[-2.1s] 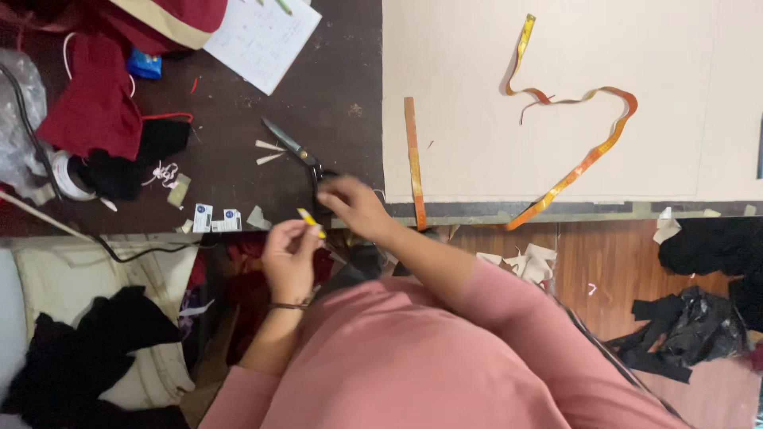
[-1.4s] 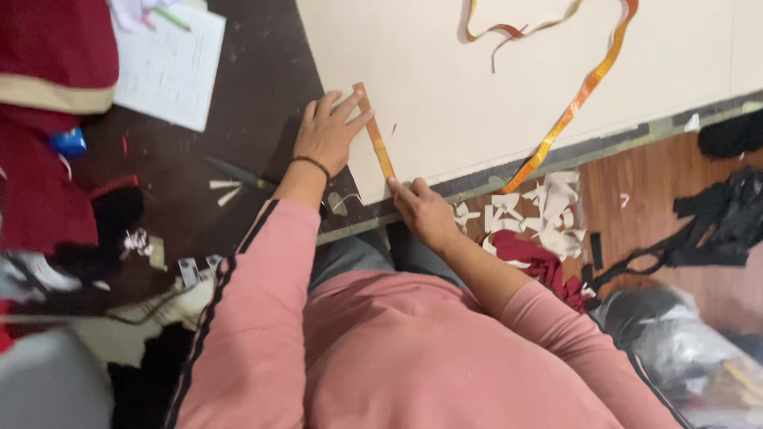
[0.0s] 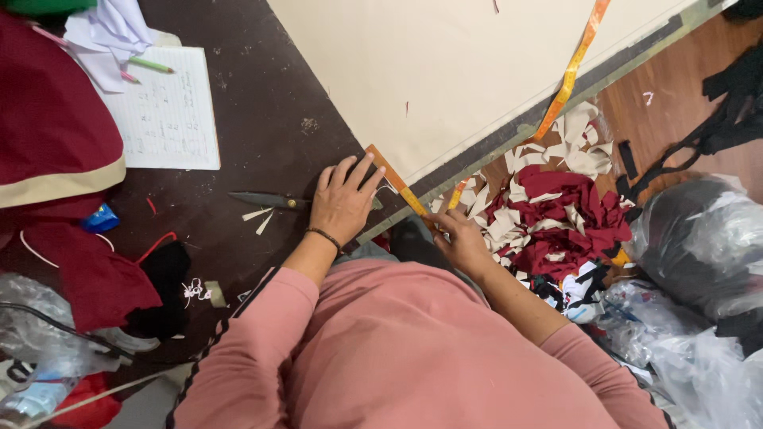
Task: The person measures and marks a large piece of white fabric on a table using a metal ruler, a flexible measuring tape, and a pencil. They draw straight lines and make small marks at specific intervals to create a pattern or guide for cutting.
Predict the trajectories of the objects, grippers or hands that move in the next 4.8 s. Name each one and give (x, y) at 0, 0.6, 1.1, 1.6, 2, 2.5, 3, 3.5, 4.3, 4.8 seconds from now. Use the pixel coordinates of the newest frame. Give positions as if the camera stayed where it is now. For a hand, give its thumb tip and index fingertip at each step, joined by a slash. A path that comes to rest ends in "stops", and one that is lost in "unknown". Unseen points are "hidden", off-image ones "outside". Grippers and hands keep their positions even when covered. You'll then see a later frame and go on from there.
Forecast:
orange and yellow measuring tape: (570, 76) (570, 81) (569, 88) (569, 92) (569, 92) (567, 91) (565, 87) (556, 50) (564, 47) (561, 45)
short yellow pencil: (455, 197) (452, 198) (451, 199) (452, 199) (451, 200) (450, 200) (440, 202) (376, 142) (367, 148) (414, 140)
left hand: (372, 189)/(383, 169) (375, 193)/(386, 171) (370, 193)/(387, 172) (368, 191)/(386, 172) (367, 190)/(386, 172) (367, 190)/(386, 172) (367, 191)/(385, 171) (370, 196)/(379, 171) (373, 191)/(381, 167) (361, 151)/(366, 132)
right hand: (434, 234)/(425, 219) (433, 236)/(426, 219) (434, 235)/(426, 219) (434, 235)/(427, 220) (433, 237)/(425, 221) (433, 237)/(425, 220) (450, 220)/(439, 203) (373, 147)/(371, 143) (369, 143)/(370, 147) (424, 148)/(409, 145)

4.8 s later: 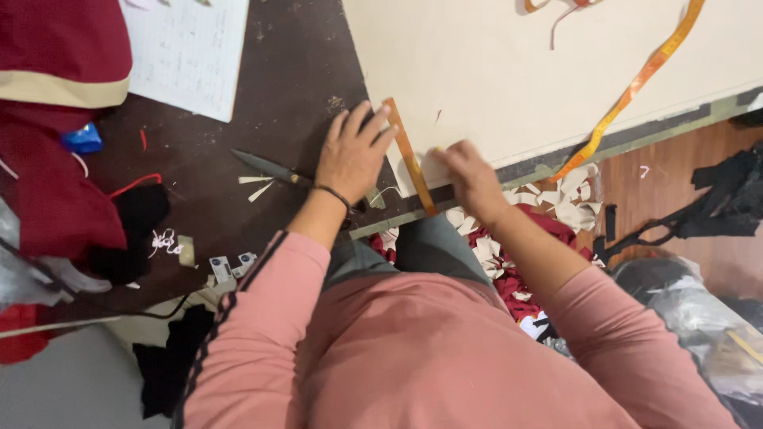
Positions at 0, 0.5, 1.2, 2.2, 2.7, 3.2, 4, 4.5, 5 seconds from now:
orange and yellow measuring tape: (621, 102) (624, 102) (623, 101) (623, 103) (627, 94) (622, 87) (623, 84) stops
short yellow pencil: (439, 151) (421, 170) (421, 180) (419, 181) (399, 141) (376, 96) (377, 99) (428, 128) (414, 140)
left hand: (383, 148)/(394, 129) (364, 137)/(385, 115) (365, 141)/(386, 126) (364, 142)/(385, 127) (365, 141)/(384, 125) (367, 139)/(378, 126) (367, 137)/(383, 123) (365, 104)/(378, 87) (352, 97)/(373, 79)
right hand: (446, 162)/(432, 155) (415, 182)/(406, 169) (419, 193)/(406, 181) (418, 194)/(405, 180) (416, 146)/(410, 136) (381, 90)/(385, 95) (382, 90)/(390, 98) (423, 137)/(409, 128) (410, 148)/(400, 140)

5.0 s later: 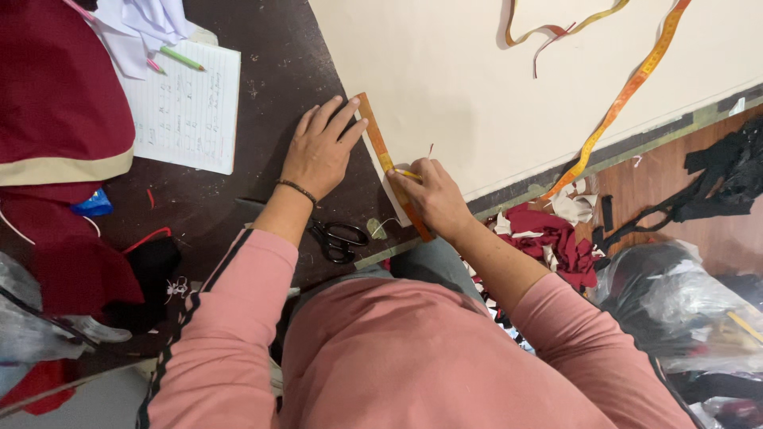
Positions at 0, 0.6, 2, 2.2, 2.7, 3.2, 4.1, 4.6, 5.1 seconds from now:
orange and yellow measuring tape: (609, 117) (611, 117) (608, 112) (610, 103) (606, 85) (606, 80) (598, 90) (593, 97) (594, 97)
short yellow pencil: (408, 174) (404, 167) (401, 166) (401, 137) (349, 85) (350, 86) (388, 121) (381, 123) (381, 120)
left hand: (345, 139)/(364, 121) (340, 135)/(359, 115) (342, 136)/(358, 111) (348, 135)/(357, 111) (350, 124)/(355, 109) (346, 124)/(354, 107) (331, 71)/(342, 61) (324, 70)/(338, 56) (322, 67)/(336, 53)
right hand: (405, 182)/(394, 174) (400, 176)/(387, 166) (400, 175)/(386, 164) (399, 139)/(390, 130) (352, 76)/(355, 80) (358, 76)/(362, 82) (377, 133)/(371, 114) (375, 133)/(363, 114) (375, 131)/(362, 113)

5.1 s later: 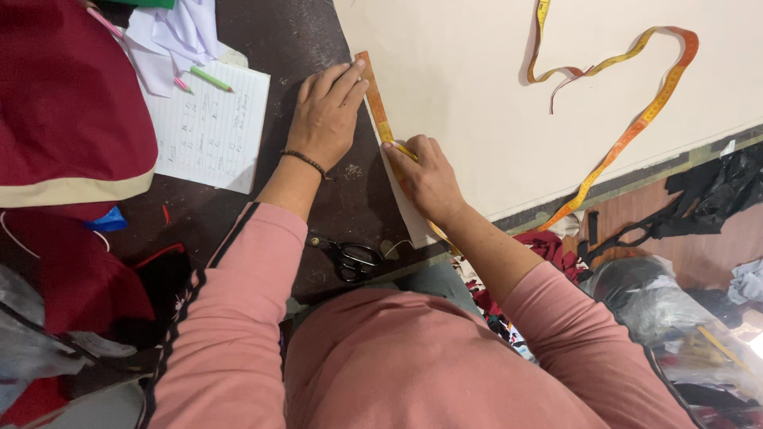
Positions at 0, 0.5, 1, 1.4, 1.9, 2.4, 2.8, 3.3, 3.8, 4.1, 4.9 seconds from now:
orange and yellow measuring tape: (618, 149) (619, 144) (627, 128) (627, 120) (626, 127) (621, 159) (621, 168) (629, 165) (619, 154) (618, 144) (615, 136)
short yellow pencil: (404, 150) (403, 151) (362, 52) (358, 49) (424, 67) (440, 216) (420, 193) (402, 132) (416, 90) (402, 98) (400, 118)
left hand: (352, 97)/(367, 84) (378, 113)/(365, 84) (374, 111)/(363, 84) (373, 113)/(361, 90) (378, 112)/(368, 93) (372, 286)/(374, 277) (370, 295)/(371, 262) (359, 273)/(365, 258) (376, 138)/(374, 112) (361, 50)/(368, 13) (366, 75)/(353, 20)
right hand: (397, 159)/(387, 142) (397, 159)/(386, 143) (371, 46)/(367, 42) (369, 40)/(363, 41) (427, 77)/(425, 69) (442, 228)/(427, 217) (419, 201)/(402, 189) (400, 139)/(384, 127) (414, 107)/(397, 94) (396, 112)/(389, 94) (394, 131)/(387, 112)

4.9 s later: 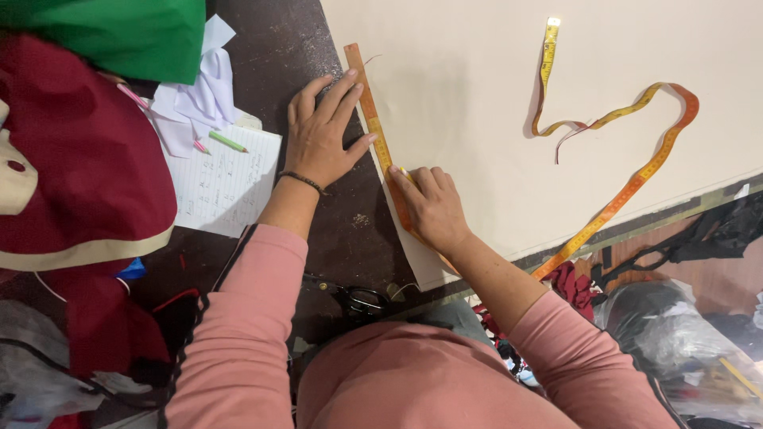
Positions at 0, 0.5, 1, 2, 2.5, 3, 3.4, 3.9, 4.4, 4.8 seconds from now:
orange and yellow measuring tape: (616, 204) (616, 203) (618, 200) (619, 196) (626, 180) (625, 164) (624, 166) (612, 180) stops
short yellow pencil: (405, 174) (406, 179) (406, 180) (405, 177) (355, 51) (347, 48) (345, 50) (409, 59) stops
left hand: (373, 134)/(360, 87) (374, 127)/(361, 92) (373, 128)/(361, 89) (373, 126)/(360, 87) (368, 128)/(357, 89) (367, 127)/(355, 88) (367, 127)/(355, 86) (365, 91)/(336, 16) (355, 79)/(331, 6) (352, 74)/outside
right hand: (399, 185)/(393, 169) (404, 191)/(394, 174) (405, 192)/(394, 175) (400, 188)/(392, 173) (370, 50)/(365, 44) (359, 39)/(354, 42) (352, 41)/(349, 43) (426, 67)/(416, 53) stops

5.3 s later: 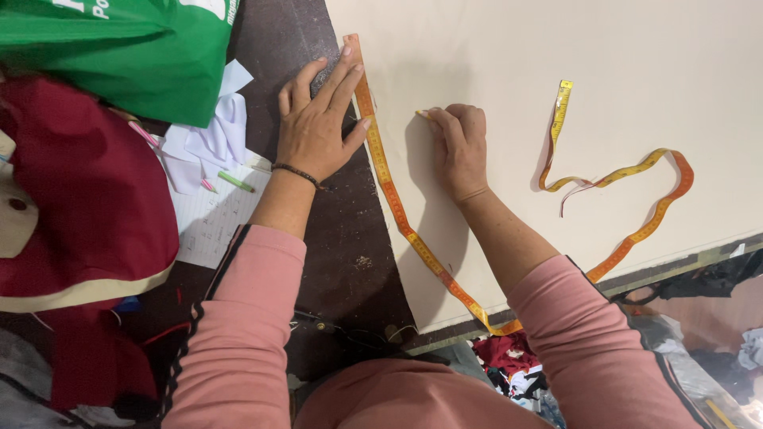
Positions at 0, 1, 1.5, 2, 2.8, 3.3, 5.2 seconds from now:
orange and yellow measuring tape: (618, 256) (631, 239) (642, 222) (642, 225) (647, 218) (648, 217) hidden
short yellow pencil: (423, 114) (392, 54) (391, 26) (392, 26) (356, 25) (349, 35) (396, 400)
right hand: (437, 120)/(429, 110) (404, 59)/(398, 54) (390, 27)/(385, 24) (390, 27)/(386, 26) (366, 21)/(361, 20) (354, 23)/(350, 27) (403, 408)/(397, 408)

